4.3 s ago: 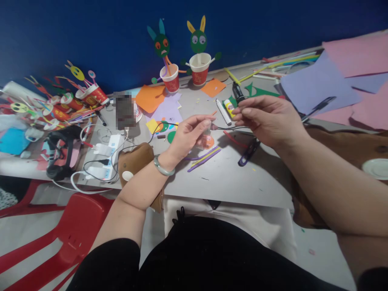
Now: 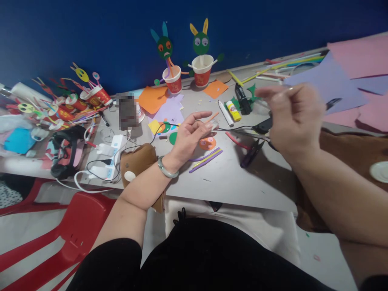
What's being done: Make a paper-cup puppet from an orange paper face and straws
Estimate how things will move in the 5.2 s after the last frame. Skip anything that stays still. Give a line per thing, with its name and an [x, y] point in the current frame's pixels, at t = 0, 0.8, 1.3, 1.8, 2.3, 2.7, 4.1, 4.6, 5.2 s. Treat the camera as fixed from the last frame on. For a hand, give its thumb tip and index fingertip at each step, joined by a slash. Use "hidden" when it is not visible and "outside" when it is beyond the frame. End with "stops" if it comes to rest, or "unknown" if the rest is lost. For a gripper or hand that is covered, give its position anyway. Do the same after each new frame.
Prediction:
clear tape roll: [210, 127] [214, 123] [221, 134] [220, 124] [226, 144] [225, 158] [192, 112] [203, 121] [209, 131]
left hand: [214, 119]/[210, 114] [212, 120]/[209, 115] [230, 136]/[216, 134] [219, 126]/[206, 127] [230, 143]/[230, 129] [236, 147]/[235, 151] [175, 97]/[182, 89] [197, 105]/[202, 103] [212, 118]/[213, 119]
right hand: [273, 95]/[269, 103] [269, 89]/[294, 92] [270, 100]/[269, 105] [268, 97]/[284, 101] [271, 97]/[290, 99] [263, 105]/[272, 106] [281, 77]/[280, 91] [282, 110]/[278, 104] [261, 156]/[265, 145]

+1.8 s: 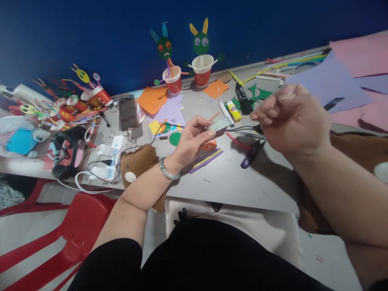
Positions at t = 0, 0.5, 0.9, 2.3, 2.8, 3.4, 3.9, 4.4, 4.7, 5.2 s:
clear tape roll: [220, 124] [226, 144] [225, 159] [192, 112] [204, 121] [210, 131] [211, 140] [215, 149] [216, 150] [216, 155]
purple thread snips: [252, 154] [252, 154] [252, 154] [252, 154] [252, 154] [259, 151] [272, 145] [250, 148] [244, 144] [234, 146]
left hand: [220, 126]/[206, 128] [231, 144]/[231, 129] [237, 147]/[236, 151] [176, 97]/[183, 89] [197, 105]/[202, 103] [212, 118]/[213, 119] [218, 129]/[213, 125] [225, 139]/[231, 130] [230, 145]/[236, 131] [230, 148]/[237, 136]
right hand: [269, 97]/[285, 101] [272, 97]/[292, 99] [264, 105]/[274, 106] [283, 76]/[281, 91] [284, 110]/[279, 103] [262, 156]/[266, 145] [271, 150]/[271, 143] [246, 135]/[250, 150] [239, 135]/[243, 149] [229, 138]/[236, 150]

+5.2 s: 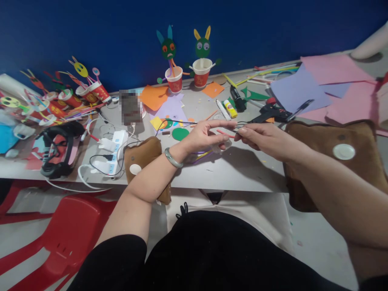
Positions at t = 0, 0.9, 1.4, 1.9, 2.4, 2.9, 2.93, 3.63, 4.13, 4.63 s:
clear tape roll: [221, 145] [219, 146] [219, 142] [220, 141] [222, 138] [227, 138] [228, 138] [240, 138] [235, 138] [235, 138]
purple thread snips: [241, 132] [239, 137] [251, 131] [242, 127] [240, 126] [248, 139] [248, 140] [259, 136] [264, 118] [239, 119]
left hand: [236, 136]/[238, 127] [233, 135]/[237, 129] [231, 132]/[233, 124] [234, 134]/[234, 124] [232, 133]/[232, 115] [231, 130]/[235, 114] [231, 130]/[235, 115] [231, 132]/[235, 111] [231, 130]/[236, 127] [228, 119]/[227, 120]
right hand: [235, 126]/[236, 141] [233, 128]/[235, 144] [232, 136]/[241, 140] [220, 131]/[227, 132] [222, 130]/[228, 134] [234, 141]/[234, 141] [235, 142]/[234, 141] [238, 143]/[244, 134] [241, 125]/[246, 129] [221, 130]/[228, 126]

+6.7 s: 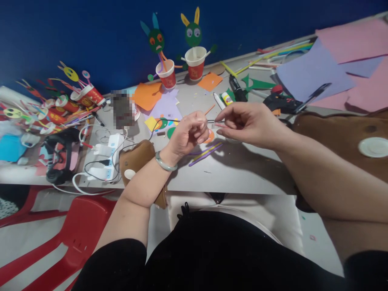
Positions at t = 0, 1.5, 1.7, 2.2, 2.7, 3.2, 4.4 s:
bundle of purple and yellow straws: [205, 154] [211, 137] [223, 135] [221, 132] [220, 128] [218, 121] [216, 119]
left hand: [205, 104]/[197, 126] [229, 127]/[213, 130] [234, 126]/[223, 131] [231, 124]/[215, 123] [227, 123]/[225, 113] [220, 117]/[218, 109] [219, 122]/[220, 116]

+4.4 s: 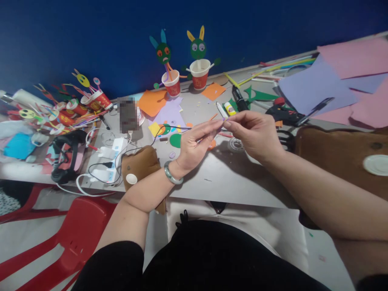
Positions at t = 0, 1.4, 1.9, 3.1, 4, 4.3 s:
bundle of purple and yellow straws: [217, 129] [213, 133] [212, 140] [214, 150] [213, 147] [210, 141]
left hand: [221, 132]/[221, 126] [222, 124]/[213, 131] [227, 129]/[214, 134] [231, 136]/[211, 144] [230, 130]/[209, 139] [224, 123]/[206, 133]
right hand: [217, 123]/[225, 125] [214, 130]/[221, 132] [220, 130]/[222, 131] [225, 133]/[226, 133] [217, 129]/[228, 131] [218, 126]/[224, 130]

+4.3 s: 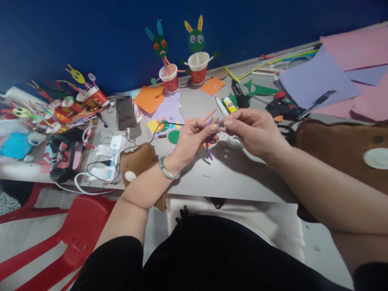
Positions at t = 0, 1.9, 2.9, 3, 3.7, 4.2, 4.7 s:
purple thread snips: hidden hidden [265, 134] [265, 134] [265, 133] [267, 144] [226, 118]
bundle of purple and yellow straws: [210, 137] [213, 132] [194, 130] [193, 131] [196, 130] [195, 132] [193, 132]
left hand: [224, 118]/[206, 129] [219, 127]/[217, 117] [203, 106]/[198, 118] [202, 105]/[198, 117] [199, 105]/[200, 110] [203, 110]/[201, 113] [200, 109]/[196, 113]

